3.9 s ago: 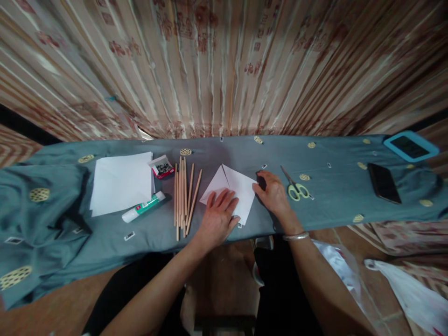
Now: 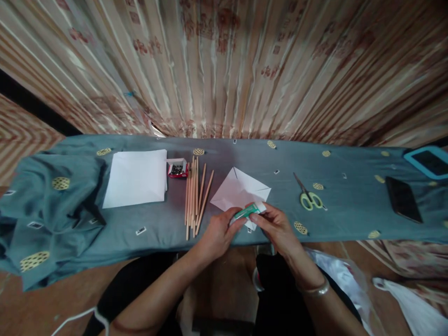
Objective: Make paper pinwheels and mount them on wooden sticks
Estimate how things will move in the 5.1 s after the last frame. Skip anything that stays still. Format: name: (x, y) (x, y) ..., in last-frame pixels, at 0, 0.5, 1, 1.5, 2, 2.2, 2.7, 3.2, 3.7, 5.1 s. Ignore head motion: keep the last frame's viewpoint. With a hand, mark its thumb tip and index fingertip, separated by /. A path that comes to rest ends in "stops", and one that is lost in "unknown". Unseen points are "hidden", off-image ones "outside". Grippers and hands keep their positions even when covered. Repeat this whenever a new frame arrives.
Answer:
green and white glue stick: (247, 212) (271, 198) (277, 201) (283, 195) (279, 194) (266, 191) (256, 187) (262, 185) (259, 187) (252, 189)
white glue stick cap: (184, 203) (202, 198) (178, 201) (173, 196) (180, 196) stops
left hand: (246, 218)/(247, 217) (211, 203)/(212, 185) (180, 206)/(185, 193) (175, 201)/(176, 192) (213, 203)/(216, 189) (246, 219)/(247, 201) stops
right hand: (250, 216)/(247, 211) (280, 197)/(278, 199) (285, 200)/(283, 201) (290, 195)/(287, 194) (280, 194)/(281, 193) (265, 192)/(268, 191) (252, 190)/(256, 187) (252, 188)/(255, 188) (250, 190)/(253, 190) (243, 195)/(245, 190)

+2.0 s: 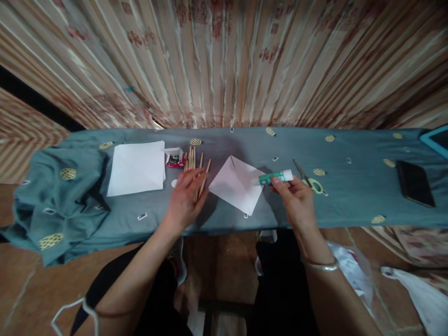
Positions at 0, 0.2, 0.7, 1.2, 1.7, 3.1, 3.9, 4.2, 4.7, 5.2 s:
green and white glue stick: (272, 178) (260, 176) (250, 173) (256, 171) (253, 173) (245, 175) (248, 178) (249, 179) (251, 178) (253, 177)
left hand: (207, 189)/(210, 176) (241, 204)/(242, 188) (245, 208)/(246, 190) (244, 208)/(245, 190) (244, 208)/(246, 190) (244, 207)/(245, 190) (244, 207)/(245, 191) (244, 208)/(244, 191) (245, 208)/(246, 189) (245, 208)/(246, 188)
right hand: (271, 178)/(274, 178) (258, 177)/(262, 177) (246, 176)/(251, 174) (246, 174)/(250, 175) (244, 177)/(248, 177) (238, 182)/(241, 177) (240, 185)/(242, 180) (241, 185)/(243, 180) (244, 185)/(245, 180) (245, 184)/(248, 178)

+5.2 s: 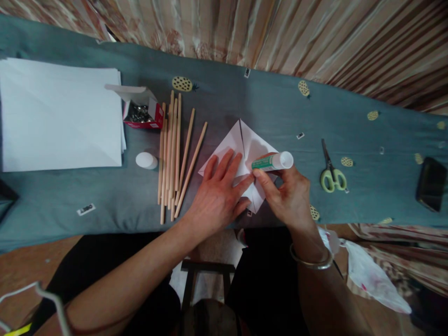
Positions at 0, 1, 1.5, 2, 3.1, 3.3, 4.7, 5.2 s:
green and white glue stick: (270, 162) (266, 157) (294, 153) (283, 162) (202, 167) (198, 170) (147, 166) (135, 163)
white glue stick cap: (146, 161) (146, 161) (146, 161) (146, 161) (134, 178) (137, 176) (118, 177) (109, 178)
left hand: (248, 201)/(254, 175) (248, 201)/(253, 176) (247, 200)/(251, 177) (233, 209)/(239, 186) (127, 205)/(134, 168) (127, 203)/(134, 168) (127, 191)/(126, 173) (139, 191)/(131, 170)
right hand: (256, 172)/(260, 162) (251, 167)/(255, 158) (277, 160)/(279, 154) (273, 170)/(273, 167) (191, 192)/(196, 173) (184, 198)/(192, 174) (261, 196)/(258, 178) (262, 212)/(258, 184)

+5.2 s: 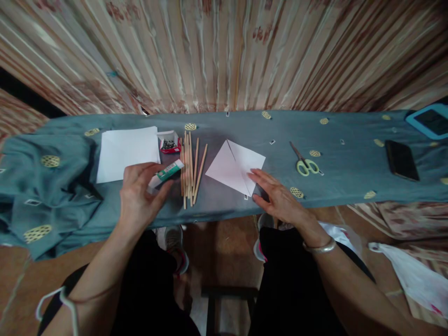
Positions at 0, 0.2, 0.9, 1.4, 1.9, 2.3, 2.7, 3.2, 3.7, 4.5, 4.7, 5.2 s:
left hand: (173, 182)/(169, 169) (221, 195)/(224, 185) (241, 200)/(243, 184) (236, 193)/(240, 189) (238, 201)/(245, 186) (239, 200)/(244, 188) (239, 200)/(242, 185) stops
right hand: (255, 195)/(248, 175) (252, 196)/(247, 180) (247, 204)/(243, 186) (253, 188)/(246, 182) (248, 189)/(245, 179) (250, 189)/(248, 192) (247, 179)/(246, 178) stops

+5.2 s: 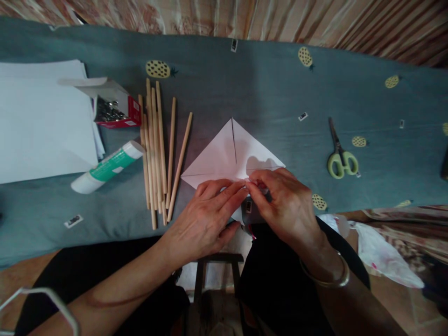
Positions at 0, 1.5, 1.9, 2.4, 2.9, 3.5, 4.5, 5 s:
white square pinwheel paper: (235, 166) (235, 170) (242, 188) (245, 195) (242, 190) (242, 191) (237, 179) (237, 179)
left hand: (237, 221)/(249, 192) (248, 236)/(248, 196) (228, 225)/(228, 189) (218, 217)/(232, 202) (221, 222)/(233, 207) (217, 217)/(229, 209) (241, 242)/(252, 224) (234, 231)/(247, 219)
right hand: (250, 184)/(246, 183) (262, 157)/(262, 134) (267, 184)/(268, 167) (275, 215)/(260, 197) (257, 214)/(242, 200) (263, 214)/(243, 200) (274, 209)/(267, 183) (255, 219)/(246, 200)

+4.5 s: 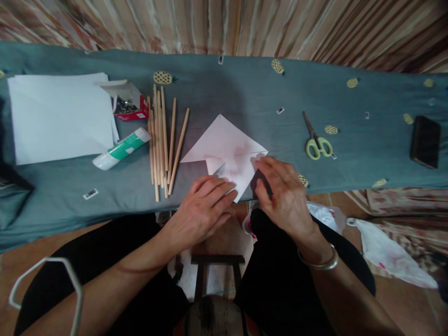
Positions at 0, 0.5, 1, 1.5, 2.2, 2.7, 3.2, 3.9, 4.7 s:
left hand: (232, 212)/(241, 194) (225, 200)/(236, 189) (228, 207)/(235, 196) (230, 209)/(238, 189) (233, 210)/(243, 184) (236, 210)/(242, 184) (236, 210)/(245, 185) (235, 211)/(245, 184) (234, 211)/(238, 188)
right hand: (259, 183)/(251, 160) (244, 193)/(235, 176) (243, 188)/(235, 187) (241, 180)/(239, 170) (241, 180)/(240, 169) (241, 180)/(241, 170) (241, 179)/(241, 170) (241, 178)/(239, 170) (234, 185)/(224, 169)

